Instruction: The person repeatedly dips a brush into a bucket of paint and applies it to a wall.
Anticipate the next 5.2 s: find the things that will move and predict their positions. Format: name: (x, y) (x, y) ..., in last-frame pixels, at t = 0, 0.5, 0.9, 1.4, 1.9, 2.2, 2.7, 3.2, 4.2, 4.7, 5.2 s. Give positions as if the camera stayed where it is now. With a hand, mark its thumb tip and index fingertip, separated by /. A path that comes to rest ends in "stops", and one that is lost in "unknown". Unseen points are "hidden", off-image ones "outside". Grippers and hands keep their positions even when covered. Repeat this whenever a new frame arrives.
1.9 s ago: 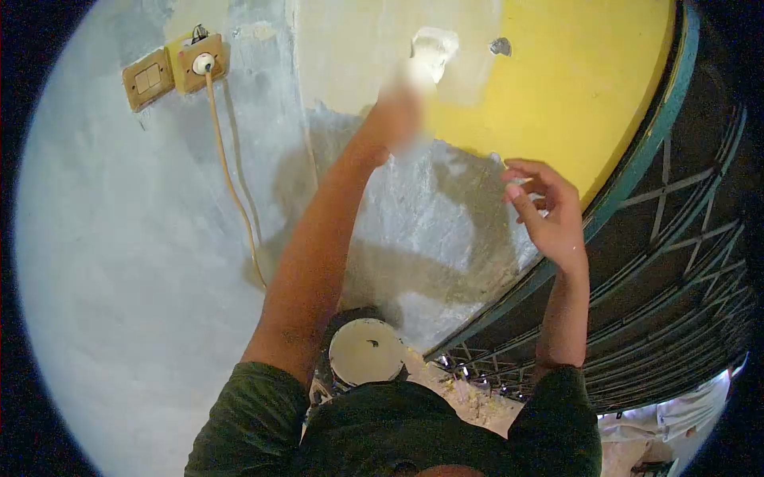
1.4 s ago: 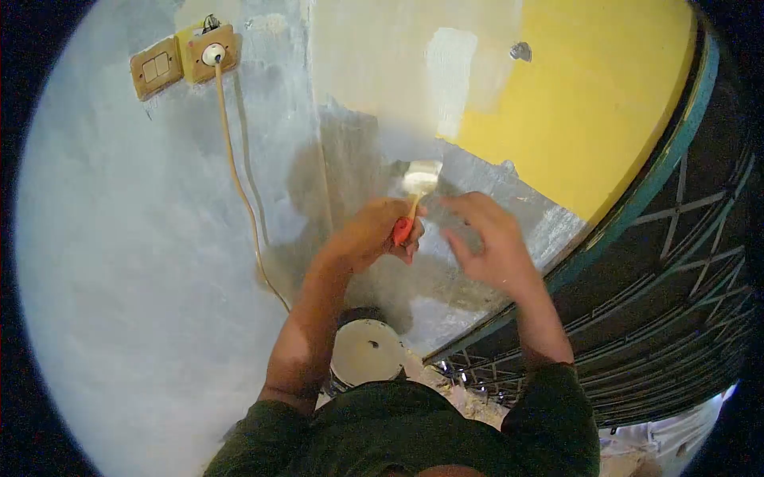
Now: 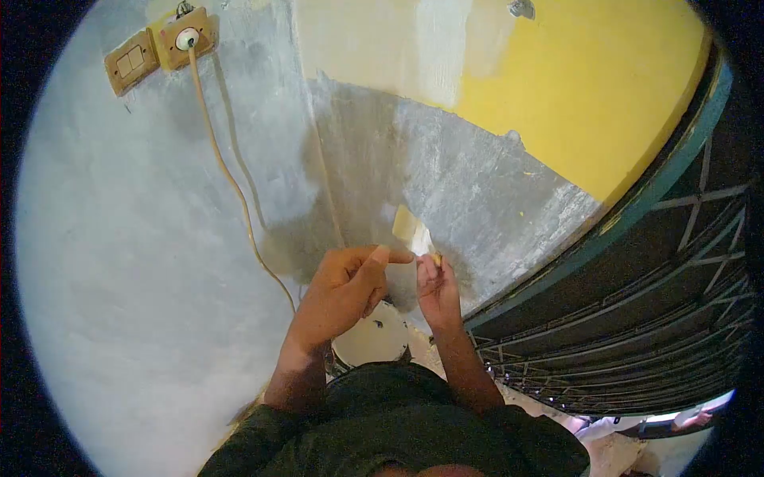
paintbrush with orange-tipped handle: (424, 246) (436, 242) (478, 188) outside (456, 95) outside (454, 111) (462, 42) (470, 48) outside hidden
left hand: (386, 248)/(405, 264) (357, 287)/(374, 281) (334, 319)/(360, 292) (294, 333)/(320, 313) (260, 323)/(275, 304) (278, 330)/(303, 309) (292, 331)/(309, 315) (295, 340)/(314, 323) (252, 182)/(254, 103) (277, 147)/(292, 67) unknown
right hand: (445, 259)/(432, 256) (461, 263)/(451, 255) (503, 212)/(493, 194) (458, 22)/outside (453, 104)/(447, 101) outside (456, 129)/(451, 124) (453, 98)/(457, 86) (465, 94)/(467, 87) outside unknown

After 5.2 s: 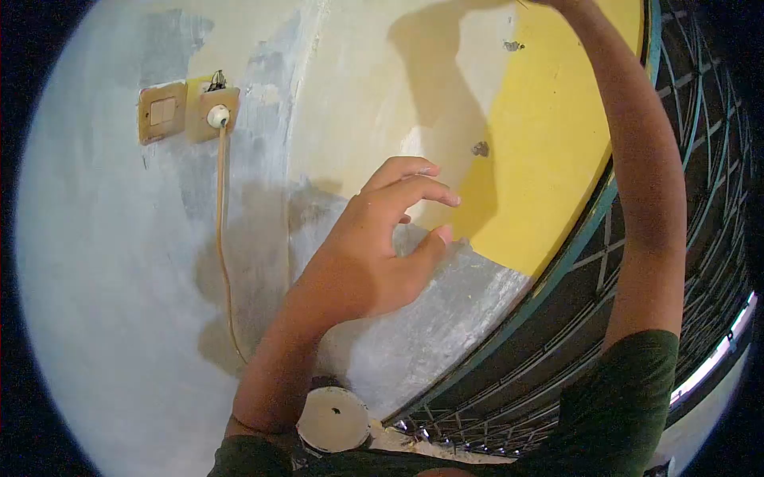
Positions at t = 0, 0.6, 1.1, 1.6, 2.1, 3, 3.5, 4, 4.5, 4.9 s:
paintbrush with orange-tipped handle: (491, 40) outside (469, 87) outside (408, 193) (381, 222) (393, 79) (382, 205) (366, 48) (363, 172)

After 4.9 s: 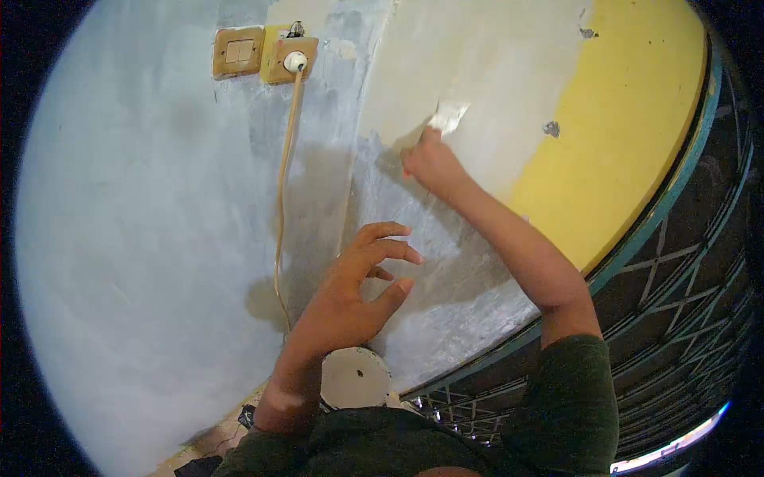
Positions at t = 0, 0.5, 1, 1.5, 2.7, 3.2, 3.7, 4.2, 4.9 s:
paintbrush with orange-tipped handle: (434, 134) (441, 130) (440, 141) (443, 103) outside (479, 64) outside (509, 113) (536, 71)
left hand: (407, 285)/(418, 262) (398, 301)/(408, 277) (398, 303)/(407, 280) unknown
right hand: (413, 163)/(417, 162) (441, 136)/(440, 128) (436, 139)/(440, 135) (451, 105)/(445, 103) outside (486, 79)/(479, 75) outside (509, 115)/(504, 108) (527, 98)/(526, 86)

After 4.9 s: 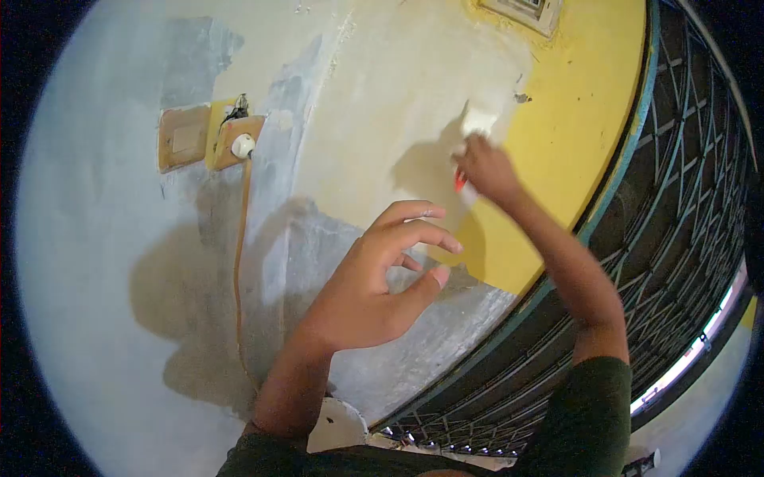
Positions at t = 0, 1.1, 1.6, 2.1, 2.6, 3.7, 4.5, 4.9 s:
paintbrush with orange-tipped handle: (472, 141) (438, 227) (492, 124) (411, 272) (485, 45) (512, 73) (436, 49) (366, 211)
left hand: (443, 277)/(456, 252) (421, 373)/(434, 352) (401, 383)/(411, 361) (410, 341)/(422, 321) (420, 307)/(432, 286) (431, 279)/(440, 260) (368, 324)/(379, 300) (362, 336)/(372, 313)
right hand: (463, 167)/(462, 156) (443, 242)/(436, 235) (495, 139)/(489, 132) (417, 275)/(410, 267) (492, 53)/(484, 49) (517, 79)/(513, 75) (441, 57)/(435, 55) (360, 231)/(361, 221)

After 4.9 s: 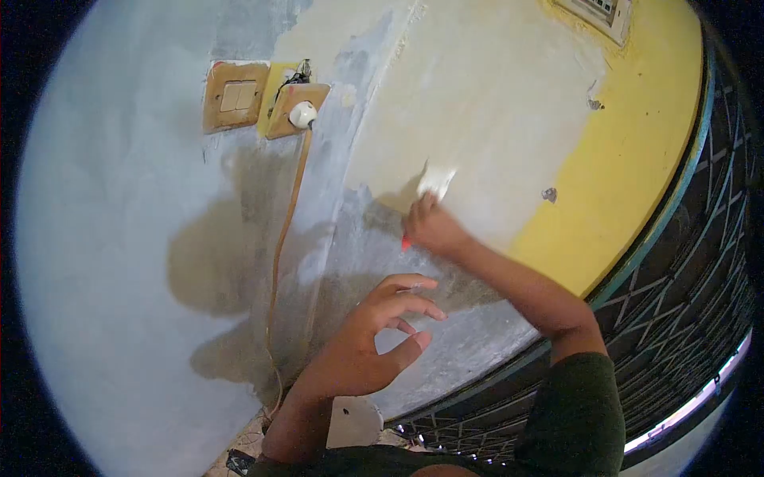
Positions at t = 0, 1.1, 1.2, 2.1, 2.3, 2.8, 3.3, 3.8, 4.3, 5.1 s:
paintbrush with orange-tipped handle: (426, 203) (420, 270) (403, 325) (351, 460) (353, 459) (351, 446) (350, 420) (346, 424) (337, 424) (347, 422)
left hand: (423, 342)/(439, 317) (413, 429)/(425, 408) (392, 441)/(400, 423) outside/(347, 472) outside outside/(341, 476) (350, 468)/(351, 460) (337, 454)/(343, 445) (331, 454)/(335, 445) (341, 467)/(344, 460)
right hand: (417, 223)/(419, 213) (420, 290)/(415, 281) (407, 339)/(400, 330) (362, 451)/(352, 456) (357, 455)/(352, 454) (348, 443)/(349, 444) (345, 424)/(347, 424) (336, 431)/(338, 428) (332, 425)/(333, 425) (344, 418)/(345, 420)

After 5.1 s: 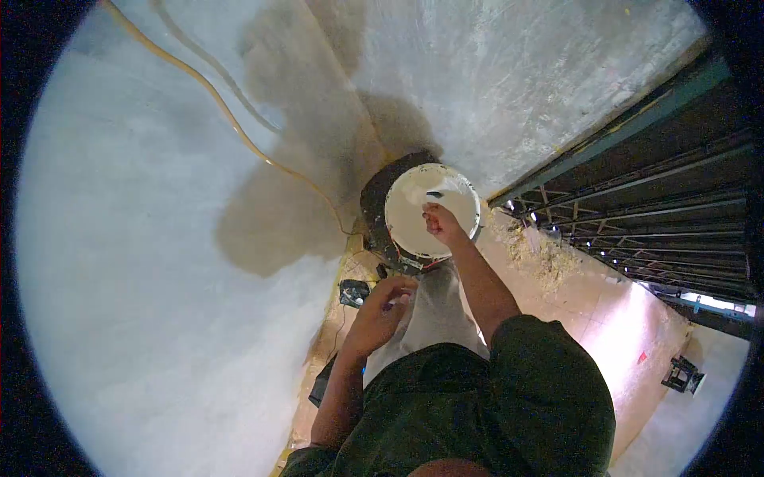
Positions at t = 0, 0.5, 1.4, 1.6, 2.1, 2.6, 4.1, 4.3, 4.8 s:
paintbrush with orange-tipped handle: (430, 213) (431, 220) (480, 230) (485, 241) (464, 199) (418, 110) hidden hidden outside
left hand: (406, 299)/(410, 285) (429, 276)/(420, 255) (462, 312)/(471, 282) (458, 304)/(471, 277) (459, 267)/(470, 257) (419, 149)/(445, 167) unknown
right hand: (424, 208)/(427, 210) (452, 231)/(439, 222) (464, 292)/(488, 246) (468, 288)/(500, 245) (485, 242)/(511, 209) (510, 122)/(515, 107) (563, 100)/(558, 94) (570, 92)/(567, 82) (572, 101)/(580, 70)

